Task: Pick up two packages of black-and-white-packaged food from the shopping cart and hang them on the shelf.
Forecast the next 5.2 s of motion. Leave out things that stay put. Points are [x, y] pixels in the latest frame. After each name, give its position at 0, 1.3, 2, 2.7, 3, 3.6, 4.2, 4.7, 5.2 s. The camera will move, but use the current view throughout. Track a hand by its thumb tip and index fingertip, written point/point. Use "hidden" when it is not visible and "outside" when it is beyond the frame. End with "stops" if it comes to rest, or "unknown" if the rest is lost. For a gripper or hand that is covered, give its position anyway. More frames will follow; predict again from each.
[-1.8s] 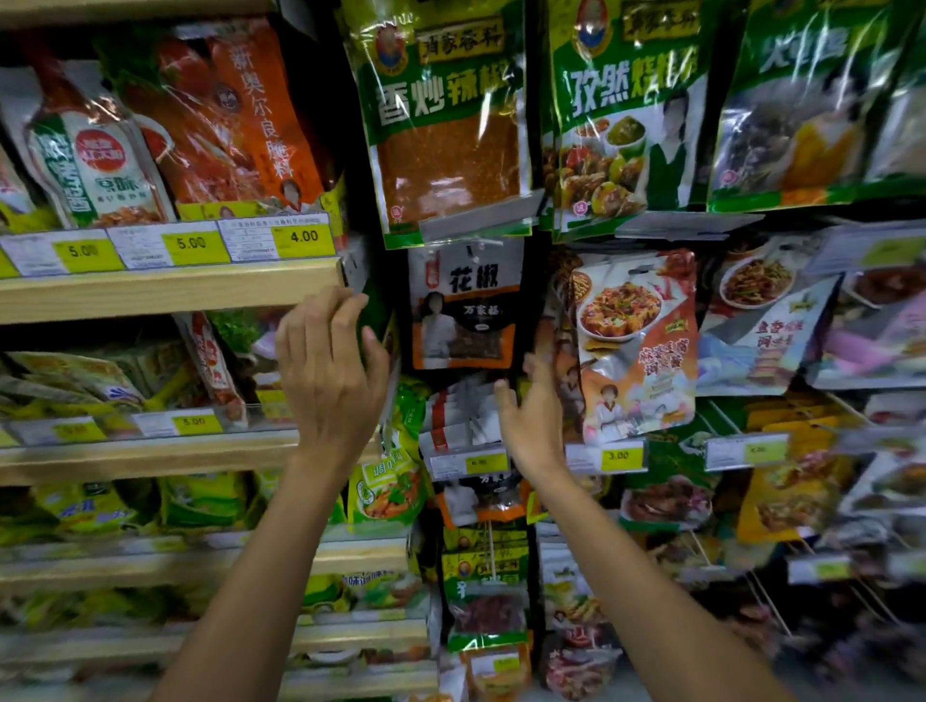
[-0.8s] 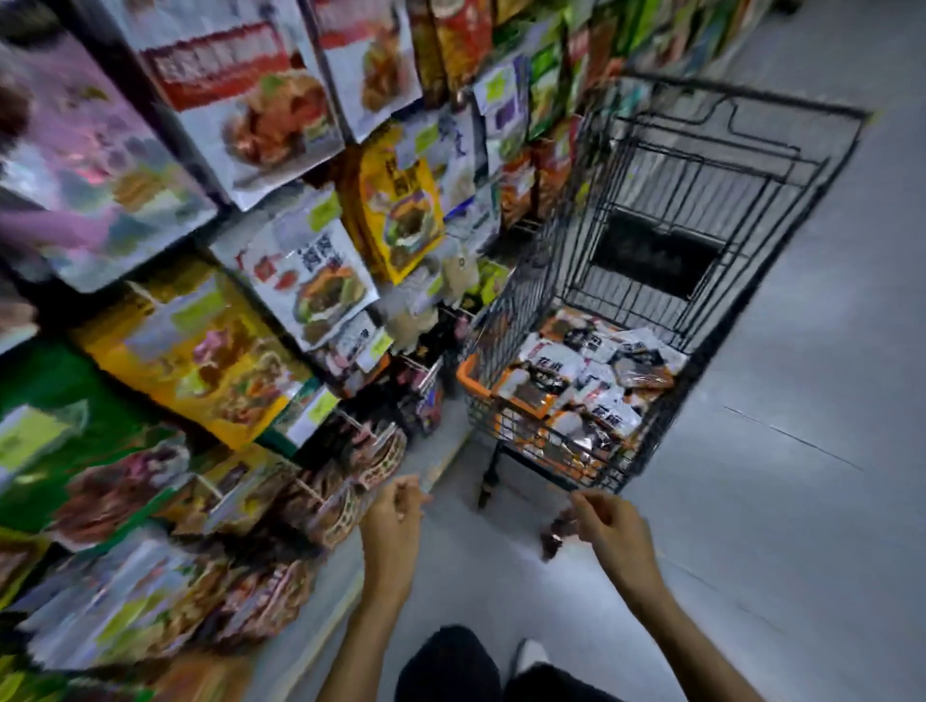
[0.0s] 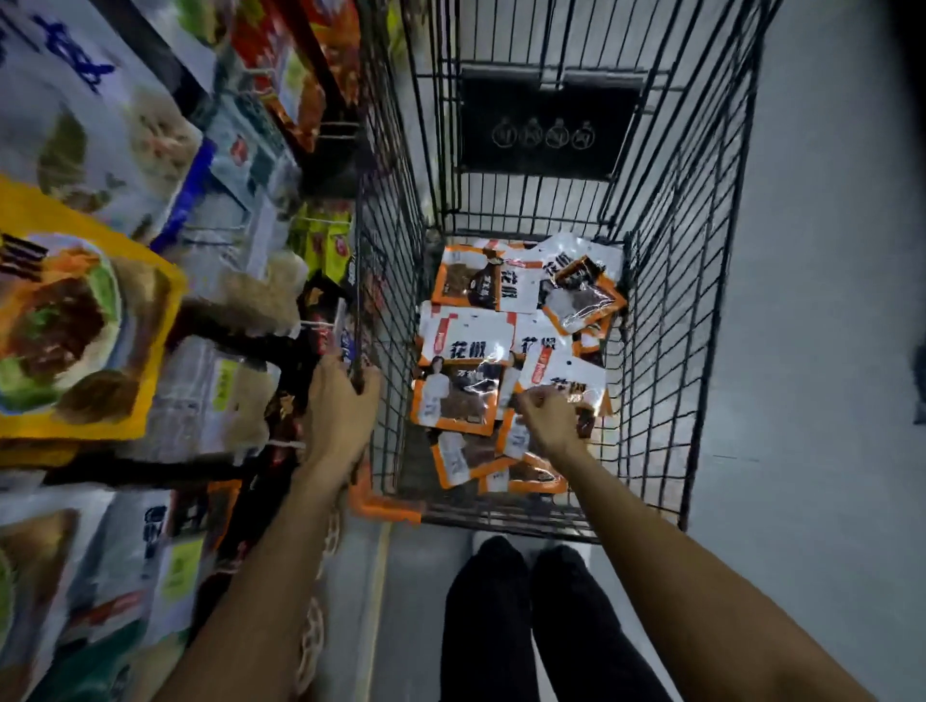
black-and-white peppercorn packet: [463, 371] [504, 363] [453, 369] [445, 373] [407, 372] hidden hidden hidden hidden
black-and-white peppercorn packet: [557, 391] [557, 391] [555, 406] [553, 386] [563, 351] outside hidden hidden hidden
left hand: [371, 362]/[340, 347] [358, 347]/[348, 324] [451, 352]/[447, 349] [451, 365]/[438, 352] [412, 366]/[390, 349] unknown
right hand: [519, 394]/[519, 411] [541, 381]/[534, 387] [559, 422]/[580, 439] [551, 399]/[564, 395] [565, 376]/[571, 369] unknown

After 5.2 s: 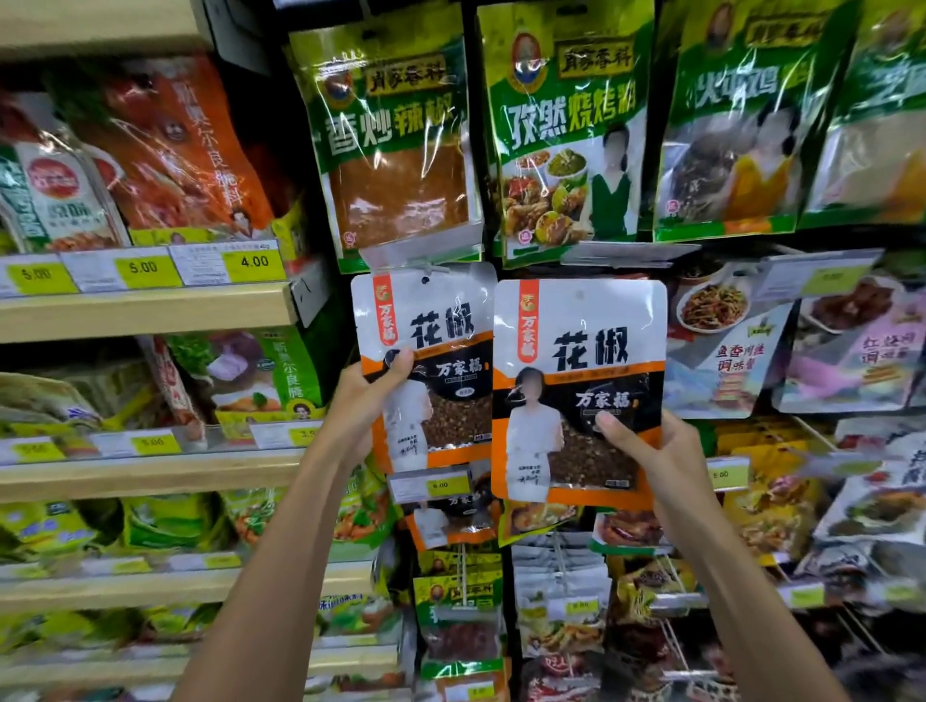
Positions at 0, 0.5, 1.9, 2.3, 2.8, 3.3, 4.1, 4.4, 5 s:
black-and-white peppercorn packet: [430, 368] [430, 375] [423, 362] [423, 351] [421, 326] [389, 283] hidden hidden hidden
black-and-white peppercorn packet: [579, 392] [574, 398] [530, 395] [527, 393] [509, 398] [454, 394] [424, 370] [425, 349] [433, 328]
left hand: [414, 353]/[409, 339] [421, 359]/[415, 346] [415, 357]/[412, 336] [416, 331]/[392, 322] [418, 316]/[403, 334] [277, 302]/[275, 277] stops
right hand: [602, 418]/[598, 396] [596, 423]/[593, 402] [560, 420]/[560, 402] [556, 419]/[556, 402] [540, 417]/[542, 399] [492, 409]/[493, 396] [454, 381]/[463, 372] [453, 356]/[457, 346] [458, 340]/[476, 333]

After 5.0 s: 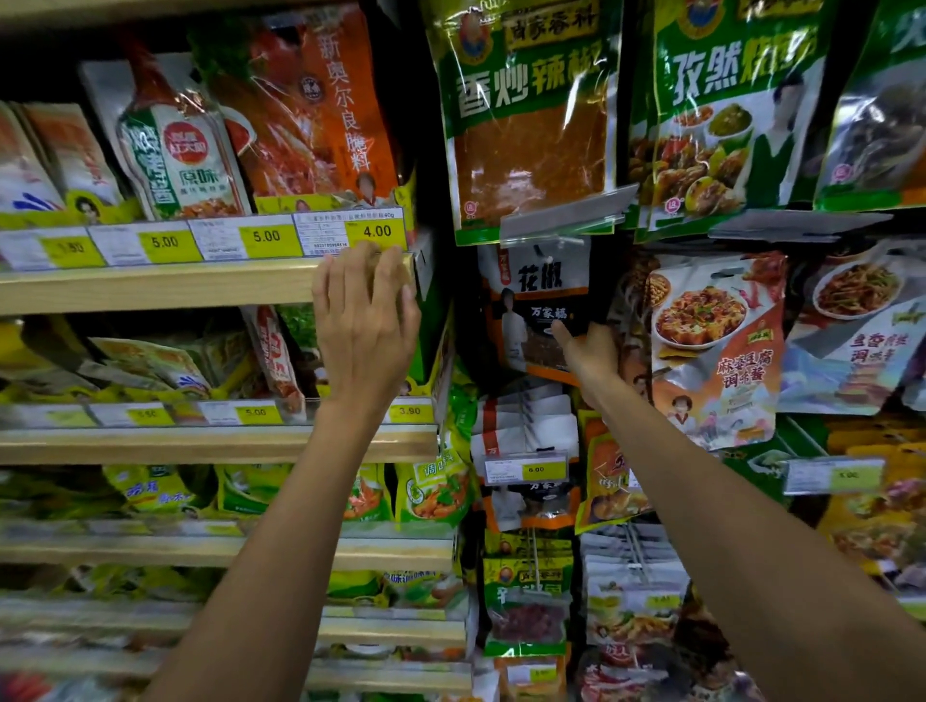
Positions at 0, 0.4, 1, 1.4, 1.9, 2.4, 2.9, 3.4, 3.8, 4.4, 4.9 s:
black-and-white peppercorn packet: [538, 307] [569, 292] stops
left hand: [396, 278]/[387, 253] [459, 339]/[458, 313] outside outside outside outside outside outside outside outside outside
right hand: [554, 321]/[568, 315] [602, 423]/[606, 407] outside outside outside outside outside outside outside outside outside

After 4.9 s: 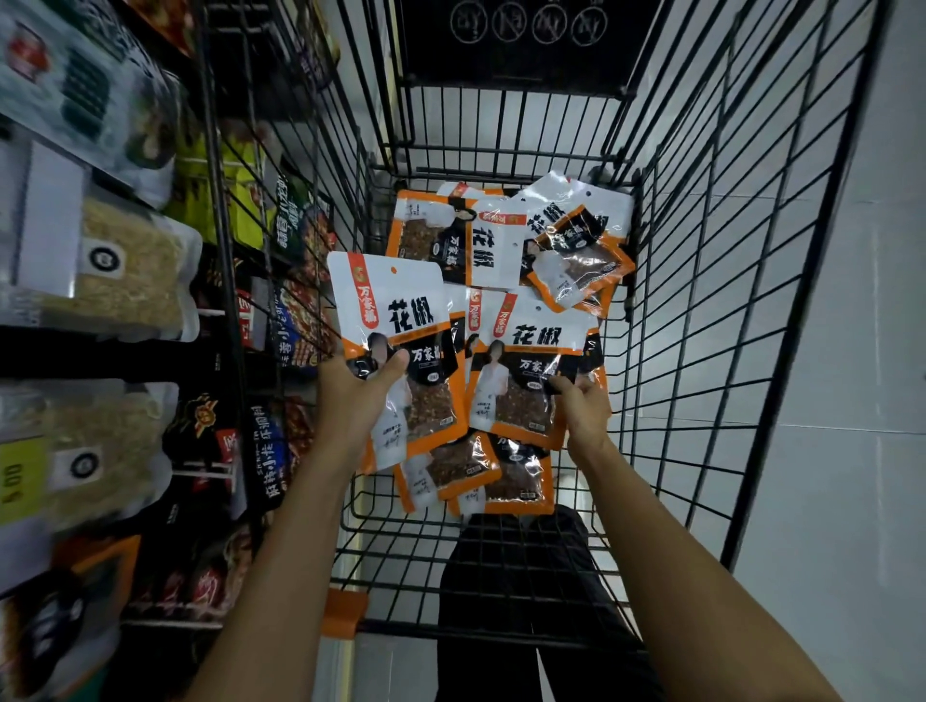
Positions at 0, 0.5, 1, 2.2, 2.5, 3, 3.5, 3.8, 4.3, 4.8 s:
black-and-white peppercorn packet: [399, 358] [404, 370] outside hidden hidden hidden hidden hidden hidden hidden
black-and-white peppercorn packet: [530, 365] [549, 362] [582, 346] hidden hidden hidden hidden hidden hidden hidden
left hand: [407, 347]/[381, 338] [411, 361]/[389, 356] outside unknown
right hand: [551, 380]/[552, 389] [535, 380]/[549, 376] [602, 419]/[616, 398] unknown

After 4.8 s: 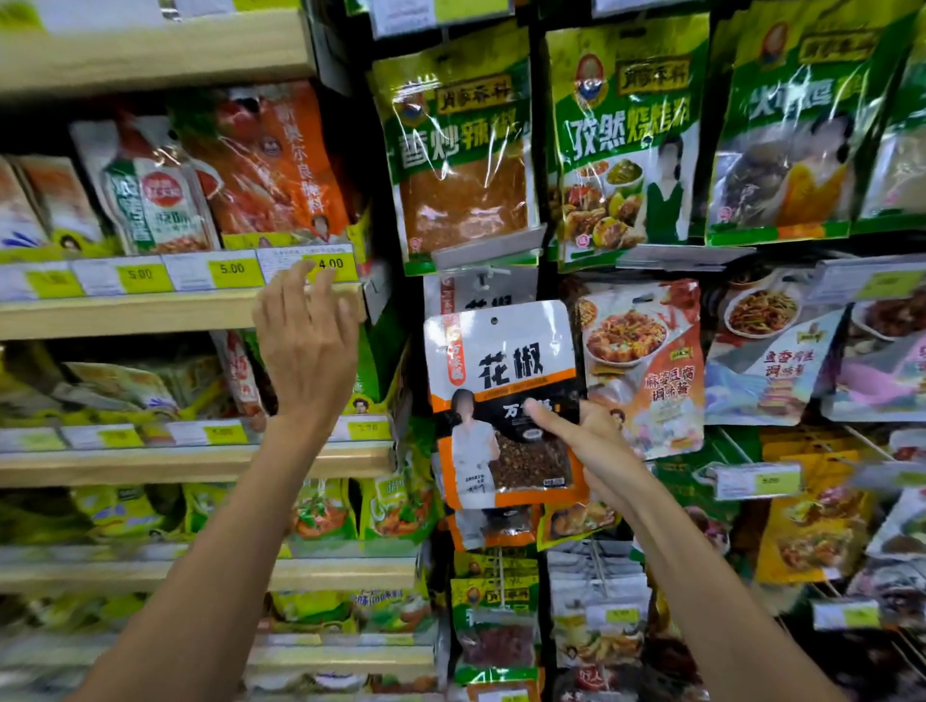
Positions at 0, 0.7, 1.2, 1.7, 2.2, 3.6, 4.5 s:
black-and-white peppercorn packet: [505, 404] [492, 367] [488, 339] [481, 343] stops
left hand: [330, 290]/[320, 274] [328, 301]/[319, 280] [330, 302]/[321, 281] [376, 375]/[375, 356] outside outside outside
right hand: [526, 403]/[525, 421] [504, 366]/[500, 370] [495, 330]/[508, 327] [543, 420]/[550, 403] outside outside outside

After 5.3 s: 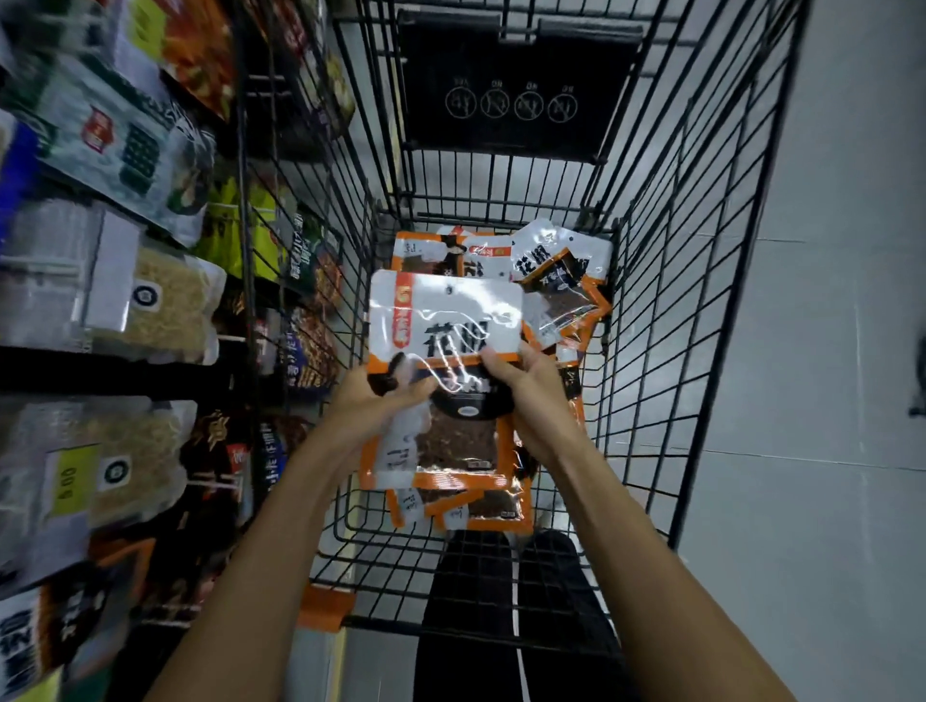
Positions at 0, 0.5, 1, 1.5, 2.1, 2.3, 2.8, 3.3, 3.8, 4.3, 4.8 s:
black-and-white peppercorn packet: [441, 381] [418, 334] [422, 327] [392, 329] outside hidden hidden hidden hidden hidden hidden
black-and-white peppercorn packet: [557, 284] [550, 285] [548, 282] [572, 283] outside hidden hidden hidden hidden hidden hidden
left hand: [436, 382]/[426, 375] [418, 327]/[396, 318] [420, 313]/[385, 311] [391, 324]/[367, 318] unknown
right hand: [481, 353]/[475, 350] [544, 285]/[576, 272] [542, 290]/[569, 284] [565, 295]/[582, 289] outside/[546, 666] unknown

